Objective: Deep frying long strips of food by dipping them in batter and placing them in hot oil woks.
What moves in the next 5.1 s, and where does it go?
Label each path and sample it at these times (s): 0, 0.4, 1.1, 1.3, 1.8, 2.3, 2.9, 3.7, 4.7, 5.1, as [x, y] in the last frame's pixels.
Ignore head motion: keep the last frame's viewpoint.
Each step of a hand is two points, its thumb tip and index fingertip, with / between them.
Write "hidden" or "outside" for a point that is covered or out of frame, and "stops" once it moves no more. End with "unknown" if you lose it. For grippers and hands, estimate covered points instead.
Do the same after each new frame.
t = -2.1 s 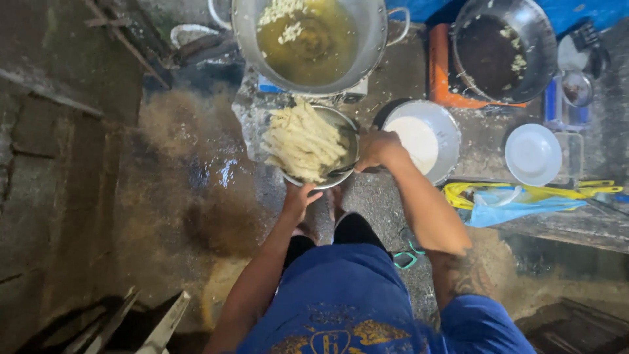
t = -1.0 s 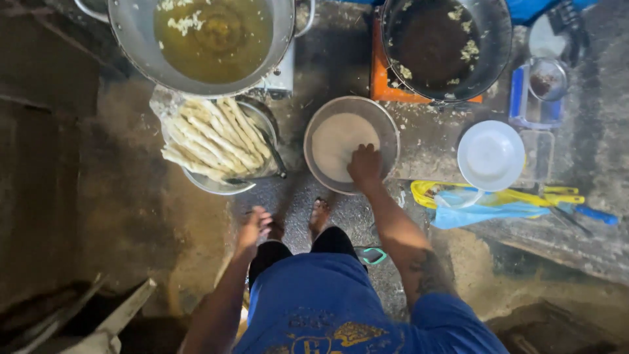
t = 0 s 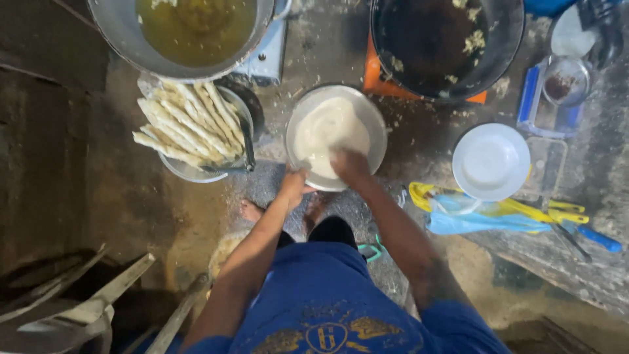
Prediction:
metal bowl of batter: [335, 138] [329, 146] [327, 152] [328, 151] [319, 131] [328, 128] stops
white plastic spoon: hidden hidden [353, 157] [329, 162] [333, 147] [338, 119] [331, 147] hidden [333, 166] [333, 166]
left hand: [309, 172]/[292, 161] [303, 176]/[289, 169] [296, 184]/[284, 171] [296, 180]/[283, 166] [293, 169]/[277, 153] [298, 163]/[283, 147] [288, 162]/[276, 153] [207, 207]/[208, 204] [212, 214]/[215, 213] [276, 177]/[272, 170]
right hand: [340, 157]/[340, 150] [359, 167]/[359, 169] [365, 160]/[368, 155] [338, 173]/[342, 166] [352, 151]/[350, 144] [331, 135]/[331, 128] [331, 159]/[338, 151] [191, 135]/[199, 120] [335, 136]/[335, 138] [324, 132]/[327, 120]

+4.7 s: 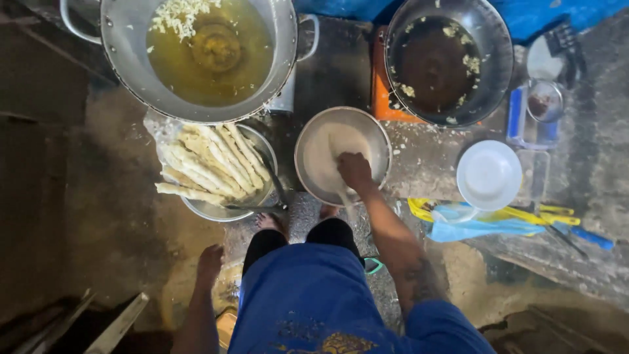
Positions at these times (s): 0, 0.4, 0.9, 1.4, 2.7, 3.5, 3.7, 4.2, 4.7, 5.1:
long pale food strip: [334, 148] [330, 139] [342, 138] [350, 139] [417, 93] [426, 90] stops
long pale food strip: hidden hidden hidden hidden hidden hidden hidden hidden [233, 139] [215, 159]
left hand: [225, 247]/[227, 245] [295, 205]/[288, 197] [322, 184]/[304, 172] [347, 137]/[352, 131] [417, 65]/[417, 64] [330, 183]/[331, 168] [319, 202]/[315, 183] [236, 259]/[231, 244] [208, 241]/[203, 232] [213, 219]/[209, 208]
right hand: [346, 159]/[345, 161] [337, 157]/[339, 145] [359, 142]/[360, 138] [366, 154]/[367, 140] [449, 97]/[450, 87] [318, 142]/[312, 131] [251, 145]/[248, 137] [230, 160]/[233, 145] [228, 154]/[235, 145] [216, 173]/[216, 157]

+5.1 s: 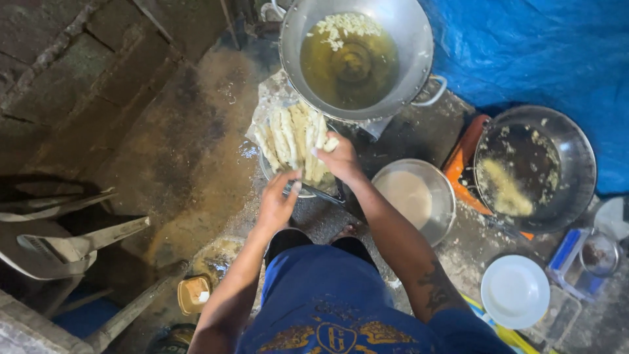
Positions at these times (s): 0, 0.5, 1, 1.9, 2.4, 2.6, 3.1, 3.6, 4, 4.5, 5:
long pale food strip: [320, 143] [416, 166] [397, 198] [393, 197] [396, 201] [395, 202] [392, 204] [505, 176] [511, 166] [507, 172] [507, 172]
long pale food strip: [330, 146] [433, 174] [411, 200] [412, 189] [412, 189] [412, 189] [412, 189] [412, 189] [412, 189] [412, 194] [385, 203]
left hand: [300, 184]/[301, 174] [407, 179]/[414, 161] [402, 195]/[397, 189] [402, 189]/[406, 189] [405, 192]/[407, 190] [405, 192]/[408, 191] [397, 193]/[396, 196] [527, 166]/[528, 165] [526, 151]/[531, 150] [423, 182]/[423, 178] [388, 192]/[385, 194]
right hand: [315, 153]/[320, 141] [409, 176]/[419, 164] [405, 195]/[411, 188] [407, 208]/[407, 199] [411, 209]/[411, 200] [409, 210]/[410, 201] [408, 216]/[408, 208] [525, 189]/[528, 185] [536, 179]/[543, 172] [426, 212]/[427, 207] [399, 214]/[402, 211]

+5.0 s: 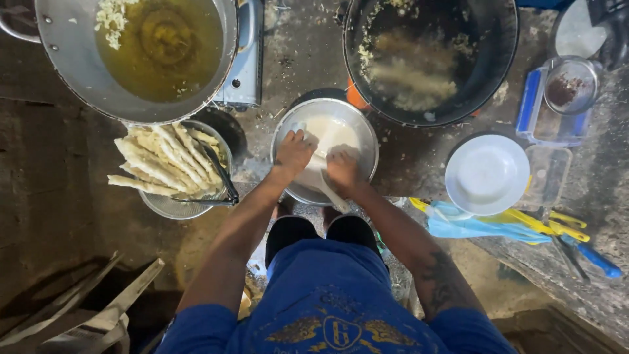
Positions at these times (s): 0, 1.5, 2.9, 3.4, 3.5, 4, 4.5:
long pale food strip: [320, 155] [415, 28] [425, 33] stops
long pale food strip: hidden hidden [200, 136] [324, 145] [318, 143] [337, 134] [313, 138]
long pale food strip: hidden hidden [190, 162] [314, 170] [314, 168] [292, 159] [284, 175]
left hand: [306, 151]/[307, 153] [316, 180]/[315, 160] [297, 197]/[297, 186] [316, 173]/[310, 157] [319, 168]/[314, 154] [298, 158]/[292, 152] [283, 174]/[278, 170]
right hand: [329, 166]/[332, 161] [403, 81]/[407, 63] [187, 161]/[192, 141] [315, 155]/[325, 140] [318, 158]/[321, 143] [334, 131]/[335, 123] [322, 152]/[320, 142]

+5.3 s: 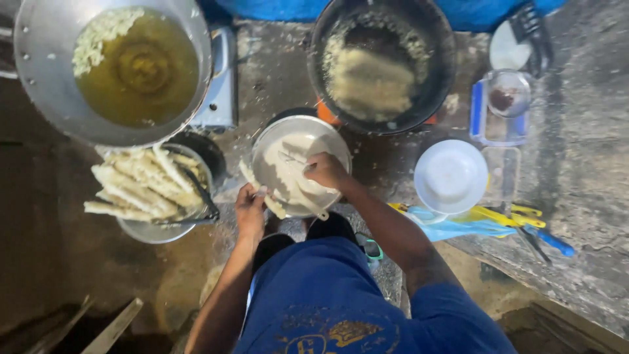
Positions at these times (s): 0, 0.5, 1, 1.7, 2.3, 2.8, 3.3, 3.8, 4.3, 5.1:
long pale food strip: [297, 159] [377, 43] [372, 44] hidden hidden hidden hidden hidden hidden hidden
long pale food strip: [261, 190] [285, 178] [295, 150] [294, 164] [310, 168] [373, 36] hidden hidden hidden hidden
long pale food strip: hidden hidden hidden hidden hidden hidden hidden hidden [131, 185] [151, 191]
left hand: [265, 190]/[260, 185] [286, 175]/[277, 171] [287, 181]/[281, 176] [259, 207]/[253, 201] [266, 204]/[262, 197] [267, 204]/[264, 197] [254, 214]/[253, 205] [187, 263]/[190, 259] [104, 275]/[106, 269] [131, 199]/[128, 202]
right hand: [304, 173]/[306, 166] [398, 45]/[393, 38] [309, 160]/[306, 153] [304, 168]/[300, 159] [312, 172]/[312, 165] [399, 30]/[403, 32] [304, 174]/[310, 167] [120, 221]/[142, 191] [126, 204]/[138, 195] [137, 188]/[132, 179]

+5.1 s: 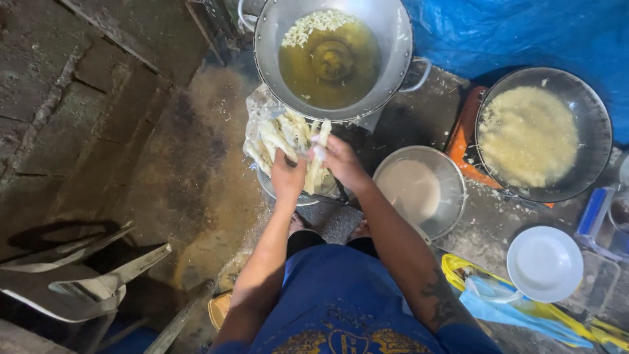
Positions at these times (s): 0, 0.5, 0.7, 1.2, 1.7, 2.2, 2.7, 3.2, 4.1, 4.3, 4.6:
long pale food strip: [318, 155] [416, 171] [421, 182] [410, 185] [413, 188] [498, 164] [513, 171] hidden hidden hidden hidden
long pale food strip: [279, 143] [350, 157] [354, 163] [351, 185] [369, 193] [401, 194] [426, 188] [405, 189] [423, 195] [474, 164] [558, 96]
left hand: [309, 156]/[296, 157] [372, 167]/[366, 156] [380, 175]/[365, 171] [371, 193]/[363, 181] [390, 204]/[380, 190] [426, 212]/[411, 196] [428, 208]/[410, 196] [339, 238]/[331, 225] [287, 245]/[279, 236] [293, 235]/[284, 228] [296, 235]/[287, 228]
right hand: [315, 148]/[312, 140] [415, 162]/[417, 156] [426, 191]/[429, 186] [414, 200]/[416, 190] [412, 203]/[419, 191] [508, 184]/[512, 175] [465, 205]/[463, 195] [408, 201]/[408, 197] [427, 205]/[422, 204] [487, 178]/[482, 179] [565, 103]/[570, 105]

